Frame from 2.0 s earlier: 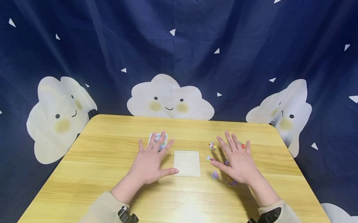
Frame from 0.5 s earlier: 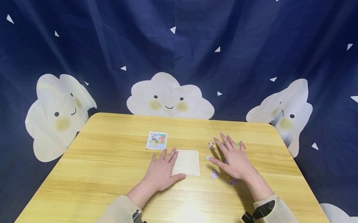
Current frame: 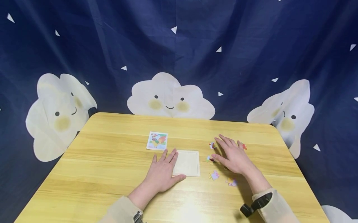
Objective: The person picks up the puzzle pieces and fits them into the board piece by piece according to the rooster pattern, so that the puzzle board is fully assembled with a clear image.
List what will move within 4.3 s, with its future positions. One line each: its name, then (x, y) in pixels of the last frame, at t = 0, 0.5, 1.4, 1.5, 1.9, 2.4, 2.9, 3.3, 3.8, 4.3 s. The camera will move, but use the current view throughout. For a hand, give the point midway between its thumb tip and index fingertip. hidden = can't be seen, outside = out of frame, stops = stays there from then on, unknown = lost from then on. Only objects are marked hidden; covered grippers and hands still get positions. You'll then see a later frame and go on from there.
white rooster-head puzzle piece: (213, 146) (213, 146) (213, 145) (213, 145) (213, 145) (213, 143) (211, 144) (206, 147) (195, 151) (183, 154)
right hand: (213, 147) (213, 146) (211, 146) (211, 147) (211, 146) (212, 143) (210, 145) (204, 148) (193, 152) (181, 155)

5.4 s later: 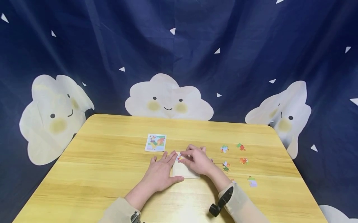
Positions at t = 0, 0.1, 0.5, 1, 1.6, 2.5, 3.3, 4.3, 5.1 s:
right hand: (179, 158) (179, 158) (179, 157) (182, 157) (201, 153) (224, 149) (223, 150) (221, 154) (218, 149)

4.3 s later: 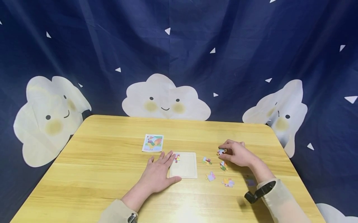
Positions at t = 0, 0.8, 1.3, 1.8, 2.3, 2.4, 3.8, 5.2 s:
light blue puzzle piece: (222, 152) (218, 146) (208, 147) (196, 152) (186, 155) stops
right hand: (218, 153) (215, 149) (205, 149) (192, 154) (183, 156) (182, 156) (180, 158) (208, 155)

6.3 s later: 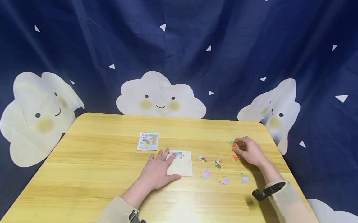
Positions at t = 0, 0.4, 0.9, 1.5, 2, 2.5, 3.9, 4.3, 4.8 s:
green and red puzzle piece: (233, 144) (234, 144) (232, 145) (230, 147) (229, 146) (225, 143) (188, 153) (185, 155) (184, 155)
right hand: (234, 145) (233, 145) (229, 146) (230, 149) (228, 147) (225, 143) (187, 153) (185, 155) (184, 156)

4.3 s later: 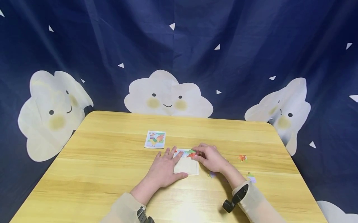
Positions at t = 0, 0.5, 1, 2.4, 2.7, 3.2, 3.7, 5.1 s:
right hand: (191, 154) (191, 155) (190, 155) (191, 155) (191, 155) (191, 155) (191, 155) (209, 158)

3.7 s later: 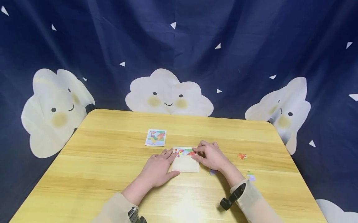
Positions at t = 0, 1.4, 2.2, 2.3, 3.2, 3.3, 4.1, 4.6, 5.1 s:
blue, yellow and dark green puzzle piece: hidden (210, 154) (210, 155) (210, 155) (208, 156) (208, 156) (204, 153) (190, 155) (180, 159)
right hand: (192, 154) (209, 157) (208, 156) (207, 156) (206, 156) (206, 156) (202, 153) (190, 155) (178, 159)

